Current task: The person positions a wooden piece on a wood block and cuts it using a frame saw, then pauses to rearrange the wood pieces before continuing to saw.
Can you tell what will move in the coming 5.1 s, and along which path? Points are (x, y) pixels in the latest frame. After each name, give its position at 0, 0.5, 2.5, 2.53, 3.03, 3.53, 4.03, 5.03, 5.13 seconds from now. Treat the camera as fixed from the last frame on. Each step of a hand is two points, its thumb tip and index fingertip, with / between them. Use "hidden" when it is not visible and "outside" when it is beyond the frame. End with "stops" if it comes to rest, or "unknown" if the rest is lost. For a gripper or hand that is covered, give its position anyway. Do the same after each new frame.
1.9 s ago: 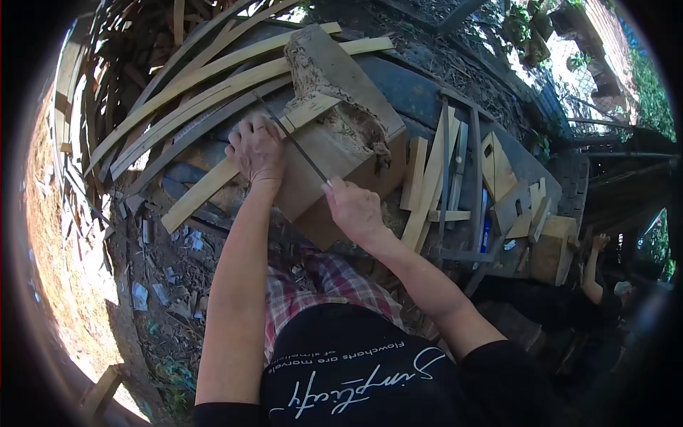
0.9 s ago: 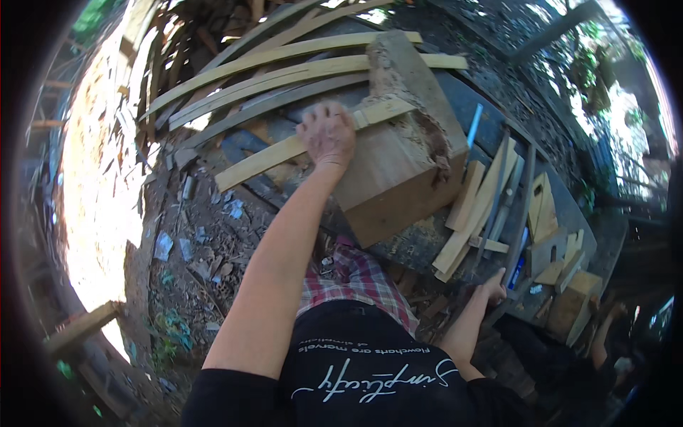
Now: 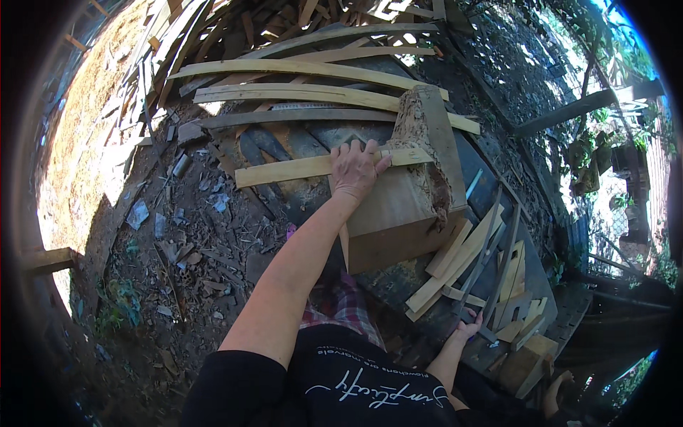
wooden frame saw: (498, 259) (532, 256) (381, 191) (385, 195) (397, 208) (410, 241) (440, 243) (418, 228) (410, 225)
light wooden slat with notch: (333, 165) (324, 216) (315, 225) (314, 225) (317, 224) (317, 222) (315, 220) (330, 224) (328, 225)
left hand: (389, 158)/(370, 151) (362, 189)/(341, 190) (333, 191)/(325, 194) (333, 192)/(325, 194) (334, 191)/(327, 194) (331, 187)/(324, 190) (331, 182)/(324, 191) (350, 187)/(347, 192) (348, 187)/(345, 193)
right hand: (483, 312)/(477, 315) (520, 301)/(513, 305) (424, 276)/(420, 275) (427, 280)/(425, 280) (434, 286)/(434, 287) (449, 304)/(444, 295) (455, 301)/(453, 302) (434, 312)/(433, 312) (434, 308)/(432, 308)

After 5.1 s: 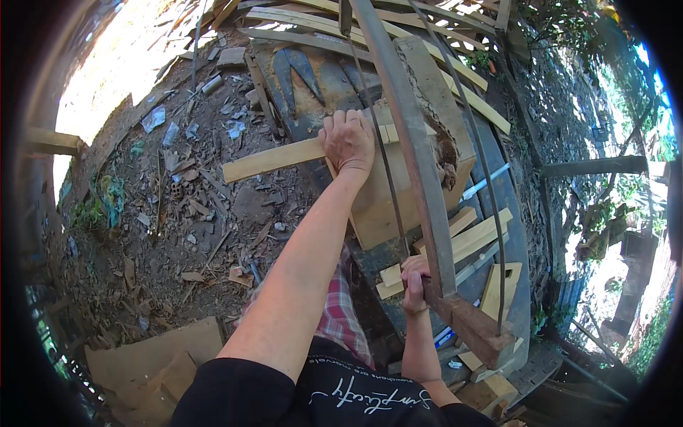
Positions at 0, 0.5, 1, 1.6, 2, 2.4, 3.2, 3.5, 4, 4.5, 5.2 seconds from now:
wooden frame saw: (412, 133) (422, 143) (423, 137) (421, 123) (423, 134) (425, 117) (432, 130) (426, 133) (417, 132) (415, 112) (429, 117)
right hand: (411, 272)/(409, 274) (428, 283)/(427, 284) (431, 276)/(430, 277) (421, 254)/(421, 255) (424, 266)/(424, 266) (414, 245)/(415, 245) (433, 270)/(431, 270) (428, 264)/(428, 266) (420, 254)/(420, 257) (417, 240)/(418, 241) (421, 249)/(423, 248)

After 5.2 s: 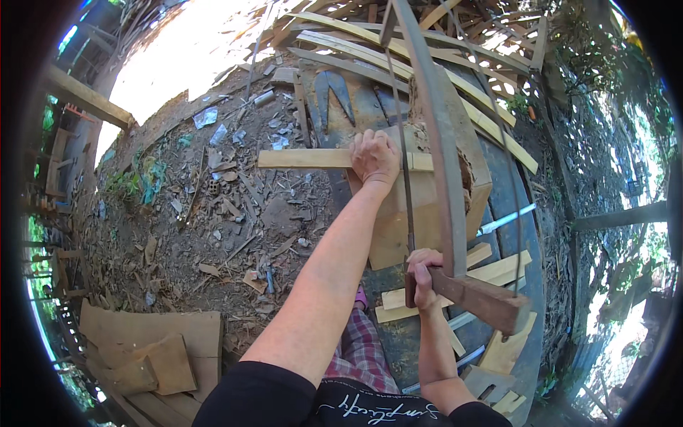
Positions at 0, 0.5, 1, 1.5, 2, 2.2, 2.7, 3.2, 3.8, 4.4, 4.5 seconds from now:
wooden frame saw: (438, 133) (433, 122) (454, 102) (454, 109) (454, 108) (445, 125) (435, 137) (427, 146) (439, 156) (433, 176) (429, 146)
left hand: (385, 135)/(383, 141) (388, 138)/(385, 142) (389, 137)/(384, 143) (380, 136)/(373, 144) (380, 129)/(374, 136) (379, 128)/(374, 134) (376, 129)/(371, 133) (377, 130)/(374, 134) (380, 131)/(377, 136) (377, 130)/(373, 132) (376, 129)/(373, 131)
right hand: (417, 265)/(421, 265) (432, 248)/(434, 250) (467, 213)/(467, 221) (464, 225)/(466, 233) (456, 252)/(457, 256) (447, 255)/(449, 261) (433, 266)/(434, 272) (415, 274)/(420, 281) (420, 296)/(425, 296) (420, 303)/(425, 305) (414, 276)/(420, 280)

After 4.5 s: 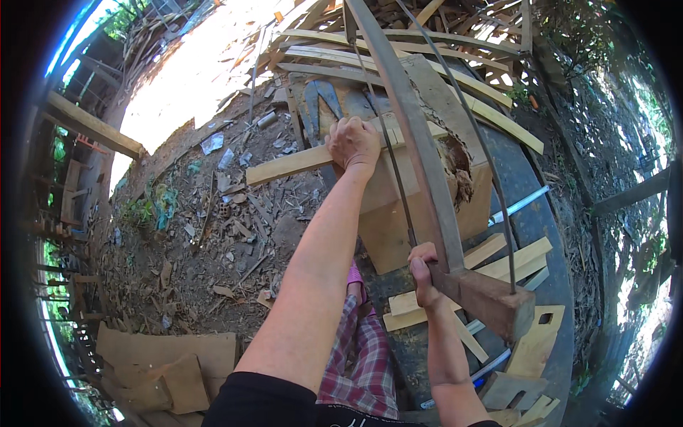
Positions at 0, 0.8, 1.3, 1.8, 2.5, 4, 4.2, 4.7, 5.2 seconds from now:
wooden frame saw: (414, 128) (424, 150) (430, 110) (416, 82) (426, 67) (419, 133) (412, 125) (415, 127) (423, 135)
left hand: (363, 125)/(360, 128) (365, 126)/(363, 131) (371, 128)/(369, 135) (376, 132)/(375, 136) (374, 130)/(372, 135) (368, 128)/(365, 133) stops
right hand: (416, 272)/(424, 277) (429, 301)/(434, 302) (414, 252)/(420, 255) (432, 215)/(439, 218) (444, 176)/(457, 181) (424, 273)/(430, 274) (415, 242)/(423, 249) (421, 261)/(429, 260) (427, 269)/(431, 272)

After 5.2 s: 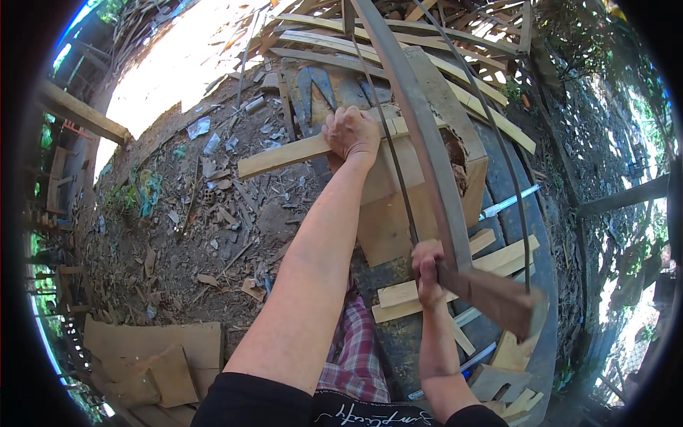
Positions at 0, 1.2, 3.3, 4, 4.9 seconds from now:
wooden frame saw: (422, 128) (460, 128) (463, 90) (437, 100) (423, 112)
left hand: (362, 113)/(359, 118) (368, 119)/(356, 119) (329, 146)/(326, 148) (366, 125)/(361, 126) (361, 112)/(356, 118)
right hand: (421, 263)/(424, 265) (472, 286)/(465, 287) (495, 271)/(488, 271) (465, 251)/(459, 255) (421, 231)/(424, 237)

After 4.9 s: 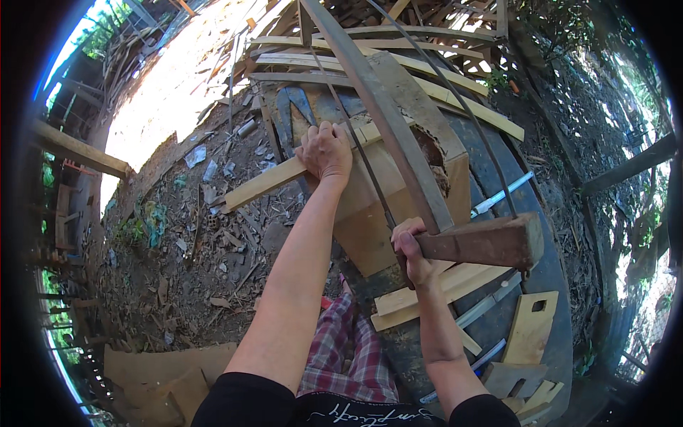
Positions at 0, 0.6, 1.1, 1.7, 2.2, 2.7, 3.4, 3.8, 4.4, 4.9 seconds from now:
wooden frame saw: (390, 120) (393, 130) (400, 142) (403, 143) (408, 140) (398, 101) (384, 48) (527, 80) (516, 201) (508, 205)
light wooden slat with notch: (316, 159) (317, 161) (318, 161) (320, 158) (321, 157) (324, 158) (334, 167) (334, 169) (331, 162) (328, 162)
left hand: (335, 128)/(331, 133) (336, 128)/(332, 134) (337, 129)/(334, 133) (340, 131)/(337, 136) (342, 129)/(339, 132) (346, 129)/(343, 135) (358, 140)/(353, 143) (354, 133)/(348, 139) (359, 134)/(347, 137) (349, 243)/(342, 241)
right hand: (401, 239)/(406, 245) (421, 276)/(422, 278) (426, 292)/(432, 293) (431, 293)/(435, 295) (427, 279)/(432, 281) (422, 250)/(426, 252) (424, 236)/(431, 233) (561, 265)/(547, 266) (501, 286)/(496, 288) (483, 288)/(475, 287)

